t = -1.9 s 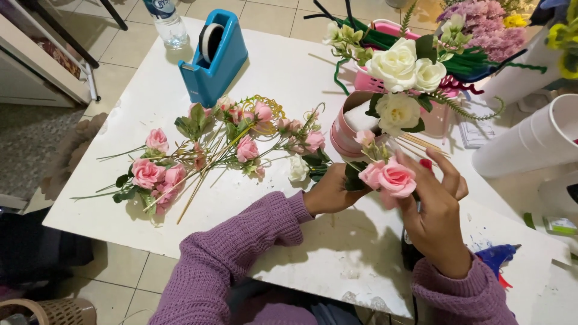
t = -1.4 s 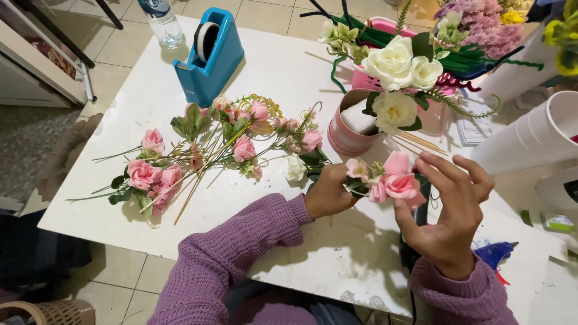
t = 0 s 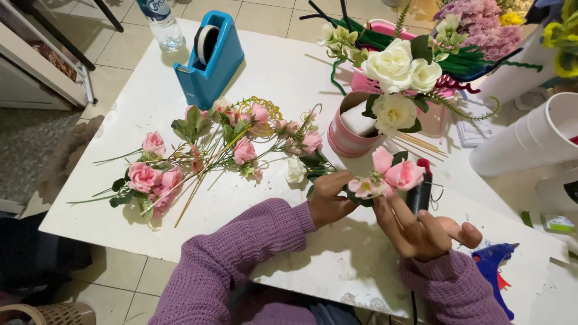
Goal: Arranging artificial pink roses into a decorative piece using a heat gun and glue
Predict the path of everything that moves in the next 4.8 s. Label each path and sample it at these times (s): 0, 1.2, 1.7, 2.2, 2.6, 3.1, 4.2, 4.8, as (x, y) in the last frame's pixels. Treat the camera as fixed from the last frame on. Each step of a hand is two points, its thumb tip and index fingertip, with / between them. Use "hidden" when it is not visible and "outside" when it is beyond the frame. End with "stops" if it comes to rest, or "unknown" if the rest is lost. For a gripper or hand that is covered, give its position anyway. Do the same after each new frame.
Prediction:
pink artificial rose sprig with leaves: (386, 176) (373, 172) (374, 175) (374, 177) (372, 173) (368, 173) (373, 180) (375, 184)
black heat gun with red nozzle: (416, 208) (416, 208) (419, 215) (444, 221) (469, 238) (461, 223) (448, 290) (448, 289)
left hand: (369, 187)/(363, 189) (363, 190)/(359, 184) (359, 190)/(358, 187) (360, 193)/(354, 189) (359, 189)/(355, 189) (358, 187)/(356, 189) (354, 175)/(348, 183) (362, 179)/(363, 171)
right hand: (382, 205)/(383, 195) (484, 225)/(488, 195) (410, 232)/(438, 213) (435, 243)/(459, 214) (487, 287)/(477, 220) (474, 284)/(462, 203) (483, 300)/(445, 300) outside/(473, 289)

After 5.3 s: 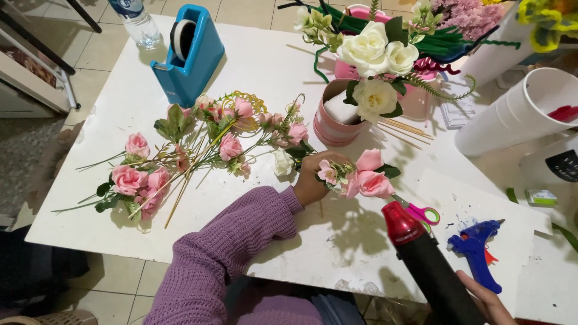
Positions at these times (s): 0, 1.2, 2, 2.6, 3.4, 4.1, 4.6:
pink artificial rose sprig with leaves: (361, 175) (375, 180) (369, 175) (366, 174) (365, 173) (364, 174) (368, 186)
black heat gun with red nozzle: (431, 270) (419, 267) (432, 266) (434, 262) (437, 260) stops
right hand: outside/(465, 274) outside/(449, 273) outside/(465, 268) (461, 309)/(457, 262) (464, 276)/(440, 268) (465, 311)/(463, 259) (473, 272)/(448, 265)

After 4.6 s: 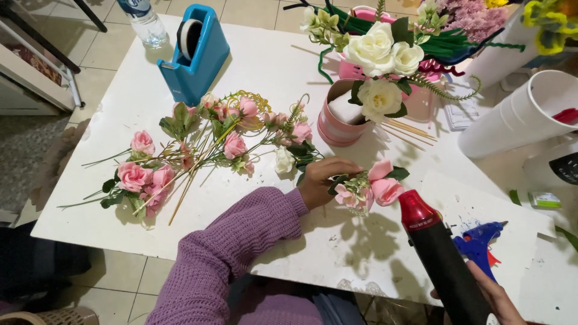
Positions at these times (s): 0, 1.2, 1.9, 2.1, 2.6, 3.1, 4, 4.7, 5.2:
pink artificial rose sprig with leaves: (370, 186) (367, 177) (379, 144) (383, 161) (363, 130) (368, 136) stops
black heat gun with red nozzle: (442, 262) (417, 270) (447, 274) (468, 280) (441, 267) (432, 260) (433, 254) stops
left hand: (355, 176)/(359, 169) (356, 180)/(355, 165) (345, 151)/(348, 145) (344, 152)/(353, 153) (326, 126)/(326, 124) (329, 130)/(330, 132) stops
right hand: (474, 274)/(450, 267) outside/(447, 272) (482, 284)/(445, 293) (487, 284)/(451, 290) (474, 274)/(440, 278) (466, 309)/(461, 263) (464, 303)/(459, 253) (463, 296)/(452, 249) outside/(456, 251)

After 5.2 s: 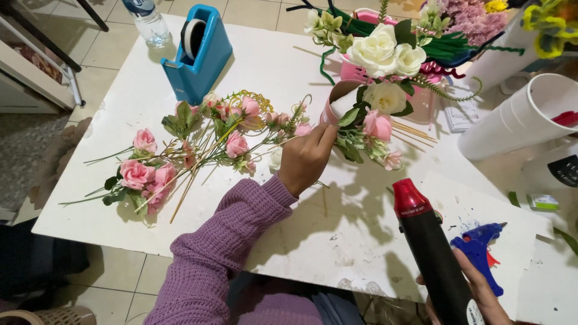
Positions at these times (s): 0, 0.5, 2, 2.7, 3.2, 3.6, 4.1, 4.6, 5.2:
black heat gun with red nozzle: (433, 253) (433, 252) (425, 253) (439, 199) (424, 196) (446, 222) (453, 253) (426, 254) (424, 256)
left hand: (330, 128)/(332, 133) (330, 128)/(332, 133) (330, 128)/(331, 131) (331, 141)/(335, 138) (339, 156)/(341, 143) (330, 144)/(331, 142) (331, 132)/(328, 134) (334, 133)/(330, 136) (337, 133)/(330, 142)
right hand: outside/(457, 251) (465, 303)/(445, 258) (454, 323)/(450, 249) (413, 232)/(457, 193) (405, 229)/(441, 190) (461, 274)/(463, 205) (480, 256)/(429, 282) (453, 255)/(405, 281) (450, 257)/(404, 282)

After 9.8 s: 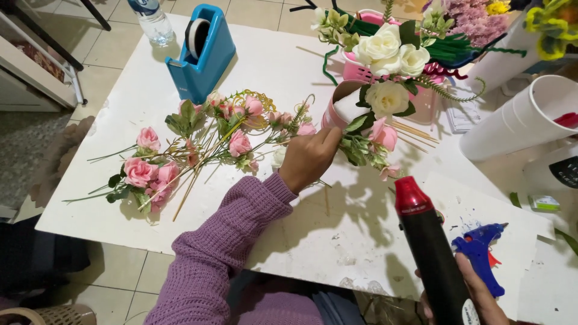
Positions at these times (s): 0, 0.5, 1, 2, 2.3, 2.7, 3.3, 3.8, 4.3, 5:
pink artificial rose sprig with leaves: (373, 145) (373, 145) (373, 146) (374, 146) (374, 146) (374, 146) (374, 145) (375, 145) (373, 145) (381, 157)
black heat gun with red nozzle: (433, 252) (428, 254) (428, 254) (432, 256) (426, 254) (426, 255) (425, 255) (428, 254) (428, 255) (436, 199)
left hand: (336, 133)/(334, 144) (336, 133)/(334, 143) (336, 133)/(334, 144) (335, 133)/(333, 145) (336, 135)/(335, 145) (336, 133)/(334, 145) (338, 132)/(335, 143) (337, 133)/(335, 144) (339, 133)/(335, 144) (340, 156)/(341, 153)
right hand: (459, 256)/(411, 278) (455, 255)/(407, 277) (455, 255)/(408, 278) (460, 258)/(409, 284) (454, 257)/(406, 277) (451, 295)/(436, 267) (452, 258)/(403, 276) (456, 257)/(407, 278) (457, 257)/(409, 275) (415, 228)/(450, 189)

